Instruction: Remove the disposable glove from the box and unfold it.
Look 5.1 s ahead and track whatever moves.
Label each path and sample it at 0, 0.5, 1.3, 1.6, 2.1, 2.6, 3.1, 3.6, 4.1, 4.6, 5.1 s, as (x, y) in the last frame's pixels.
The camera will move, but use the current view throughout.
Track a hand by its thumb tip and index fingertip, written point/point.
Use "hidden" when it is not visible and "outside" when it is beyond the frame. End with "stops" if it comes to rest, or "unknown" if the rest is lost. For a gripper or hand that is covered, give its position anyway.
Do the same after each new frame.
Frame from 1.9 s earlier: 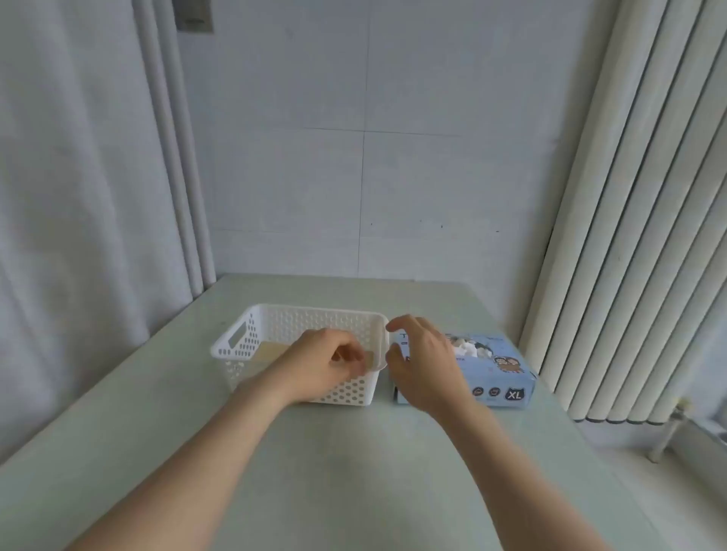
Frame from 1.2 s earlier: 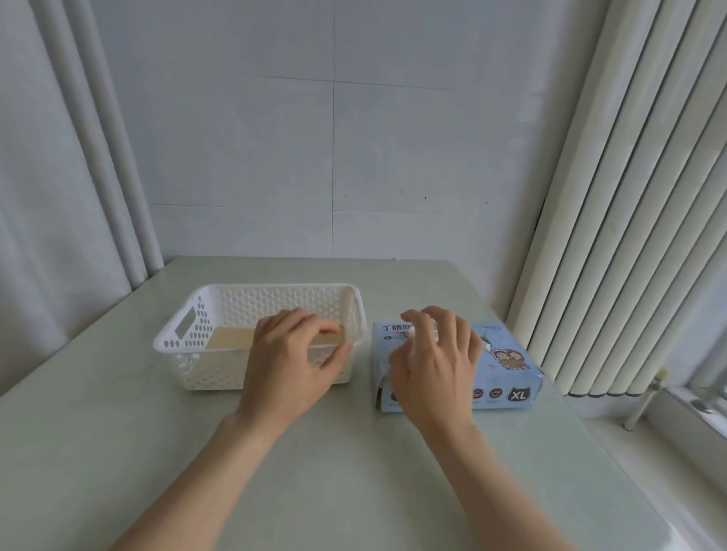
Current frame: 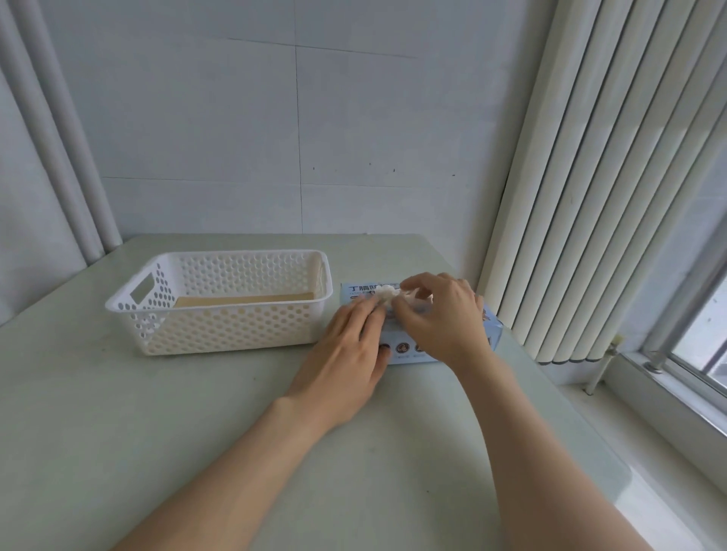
white disposable glove: (392, 296) (401, 297) (422, 289) (432, 285) (440, 285) (448, 280) (449, 277) (448, 302) (433, 299) (450, 292) (477, 267)
left hand: (387, 344)/(379, 303) (384, 346)/(391, 306) (404, 351)/(394, 297) (411, 340)/(399, 295) (416, 322)/(399, 281) (423, 301)/(414, 300) (417, 301)/(409, 296) (420, 300)/(404, 297) (405, 305)/(397, 291) (407, 312)/(393, 275) (409, 314)/(418, 288)
right hand: (401, 296)/(400, 291) (418, 272)/(415, 272) (439, 265)/(429, 274) (458, 267)/(456, 270) (472, 248)/(469, 252) (444, 280)/(465, 249) (462, 243)/(468, 252) (445, 243)/(459, 244) (440, 263)/(434, 273) (451, 246)/(451, 259) (494, 239)/(481, 258)

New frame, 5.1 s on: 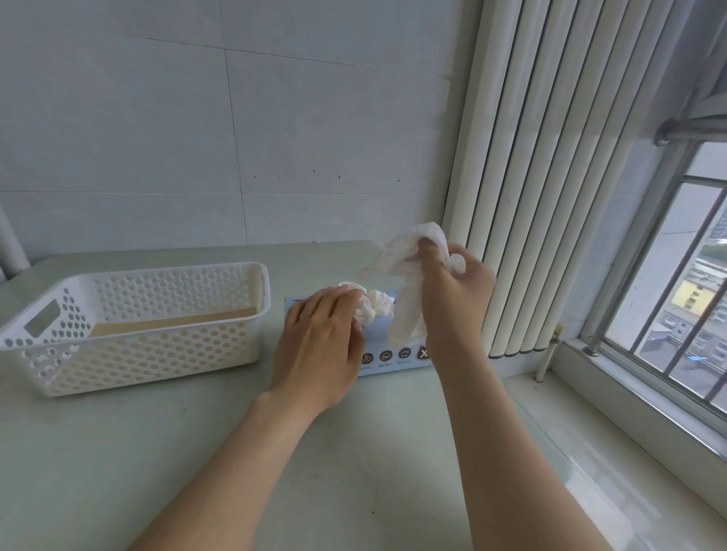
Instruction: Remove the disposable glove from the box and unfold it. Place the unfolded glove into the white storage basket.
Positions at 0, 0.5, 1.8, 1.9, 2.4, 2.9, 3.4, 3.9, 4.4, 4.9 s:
white disposable glove: (409, 273) (335, 299) (153, 332) (161, 336) (151, 302) (140, 290) (142, 255) (149, 329) (139, 345) (157, 344)
left hand: (351, 324)/(360, 296) (330, 284)/(327, 272) (122, 296)/(118, 307) (131, 304)/(126, 315) (118, 244)/(107, 262) (88, 194)/(98, 206) (119, 186)/(128, 199) (108, 301)/(103, 309) (77, 332)/(96, 306) (104, 367)/(131, 364)
right hand: (429, 243)/(417, 262) (344, 262)/(348, 265) (235, 310)/(239, 305) (241, 318)/(245, 313) (227, 251)/(220, 256) (211, 285)/(205, 271) (228, 275)/(231, 274) (218, 305)/(220, 305) (205, 358)/(206, 339) (243, 331)/(224, 339)

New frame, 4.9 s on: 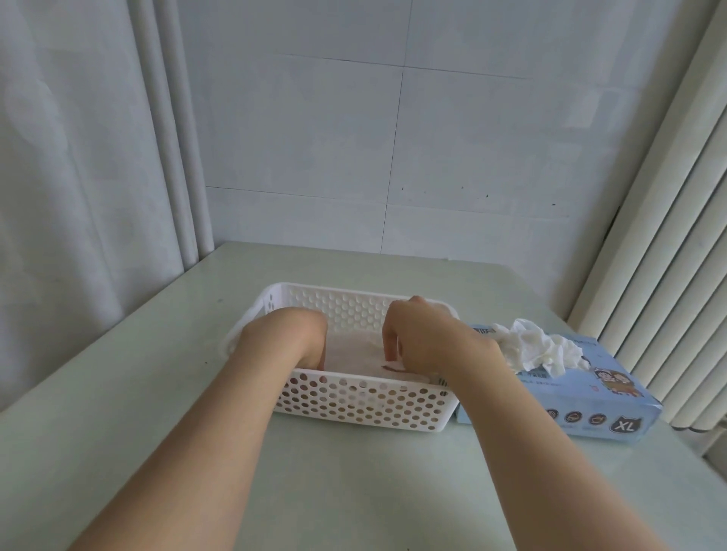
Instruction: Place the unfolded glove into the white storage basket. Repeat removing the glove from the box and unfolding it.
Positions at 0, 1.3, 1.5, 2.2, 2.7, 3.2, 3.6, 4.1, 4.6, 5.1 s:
white disposable glove: (354, 356) (373, 366) stops
white disposable glove: (537, 349) (537, 349) (537, 349) (513, 343) (558, 336) (593, 336) (628, 331) (694, 289) (589, 344) (575, 327)
left hand: (295, 361)/(309, 361) (353, 384)/(367, 362) (384, 341)/(387, 342) (479, 364)/(475, 339) (570, 359)/(558, 325) (533, 358)/(547, 349) (539, 382)/(544, 357) (606, 379)/(564, 321) (599, 276)/(602, 276) (537, 251)/(551, 251)
right hand: (409, 351)/(390, 355) (389, 363)/(381, 369) (409, 312)/(396, 320) (527, 340)/(519, 338) (588, 303)/(571, 318) (686, 297)/(649, 320) outside/(720, 318) outside (637, 294)/(639, 267) (670, 304)/(651, 289)

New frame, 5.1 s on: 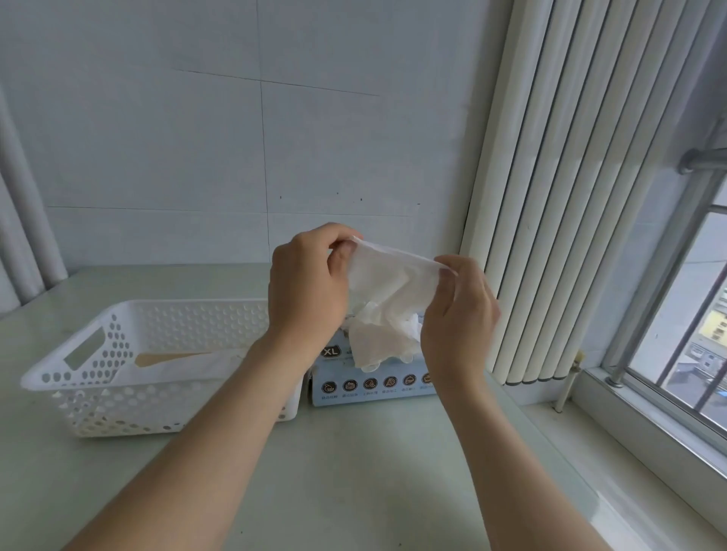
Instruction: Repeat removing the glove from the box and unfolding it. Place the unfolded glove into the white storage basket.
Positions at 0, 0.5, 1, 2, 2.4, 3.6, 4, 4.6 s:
white disposable glove: (386, 301) (308, 235) (211, 291) (197, 360) (206, 360) (202, 349) stops
white disposable glove: (344, 332) (344, 332) (344, 332) (344, 332) (344, 332) (344, 332) (358, 340) (385, 325)
left hand: (346, 240)/(359, 238) (228, 177)/(243, 187) (123, 217)/(132, 235) (117, 335)/(119, 328) (168, 393)/(159, 383) (289, 327)/(271, 338) (268, 323)/(265, 329) (395, 307)/(378, 307)
right hand: (455, 273)/(443, 262) (362, 196)/(360, 200) (251, 238)/(253, 245) (230, 357)/(242, 334) (279, 339)/(250, 350) (335, 296)/(339, 295) (368, 326)/(366, 336) (395, 280)/(385, 278)

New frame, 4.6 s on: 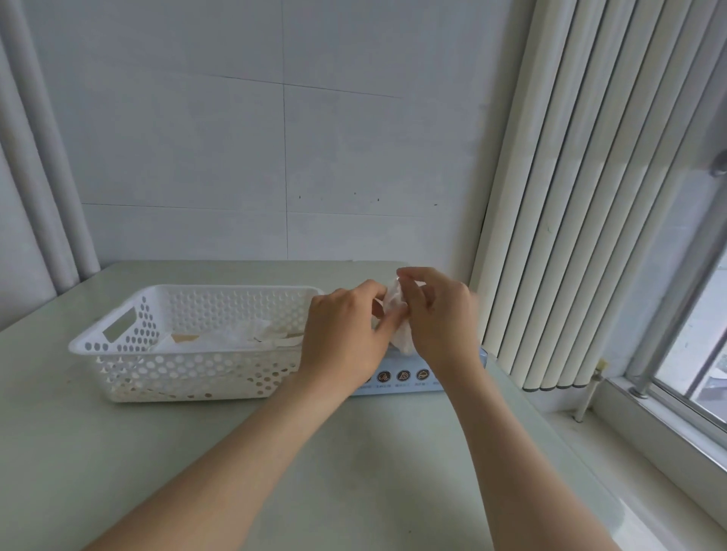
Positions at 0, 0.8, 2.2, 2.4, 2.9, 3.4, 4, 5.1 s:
white disposable glove: (399, 316) (402, 310) (374, 306) (365, 292) (301, 251) (191, 283) (170, 322) (191, 327)
left hand: (409, 301)/(392, 301) (366, 316)/(381, 290) (370, 248)/(376, 263) (343, 232)/(347, 242) (280, 195)/(277, 226) (171, 266)/(161, 282) (157, 315)/(153, 304) (235, 310)/(241, 315)
right hand: (410, 275)/(400, 273) (442, 276)/(429, 262) (397, 267)/(405, 246) (419, 283)/(404, 270) (397, 232)/(383, 240) (279, 262)/(277, 276) (271, 312)/(276, 299) (282, 298)/(259, 307)

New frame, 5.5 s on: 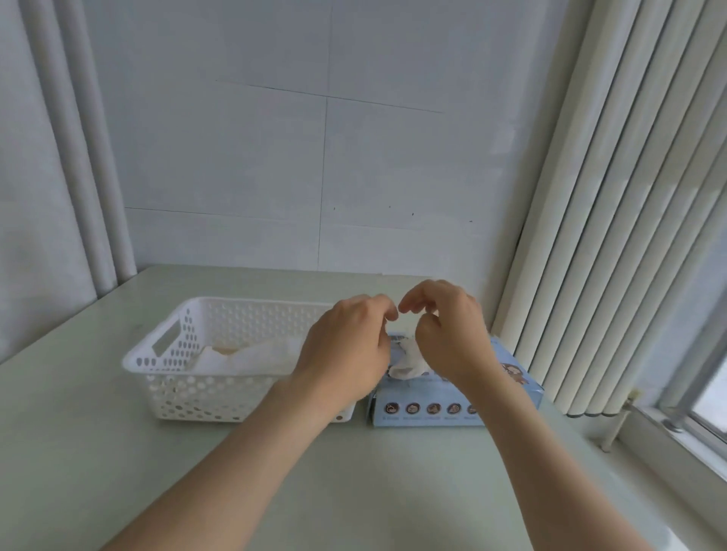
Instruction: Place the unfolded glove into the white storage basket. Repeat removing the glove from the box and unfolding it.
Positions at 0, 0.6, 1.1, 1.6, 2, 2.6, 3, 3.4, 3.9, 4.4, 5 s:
white disposable glove: (409, 359) (449, 350) (441, 331) (420, 313) (420, 315) (434, 340) (395, 326) (330, 286) (263, 332) (254, 354) (255, 356)
left hand: (377, 322)/(394, 309) (431, 341)/(422, 337) (399, 301)/(400, 326) (368, 280)/(378, 298) (379, 281)/(383, 263) (400, 299)/(416, 290) (350, 259)/(346, 285) (289, 238)/(269, 263) (225, 300)/(205, 309) (207, 319)/(207, 317) (243, 370)/(242, 357)
right hand: (441, 323)/(403, 311) (426, 336)/(417, 335) (427, 350)/(423, 313) (435, 348)/(446, 301) (417, 325)/(425, 315) (434, 301)/(429, 298) (432, 301)/(416, 300) (400, 256)/(385, 266) (318, 297)/(321, 314) (335, 322)/(326, 316) (286, 374)/(292, 367)

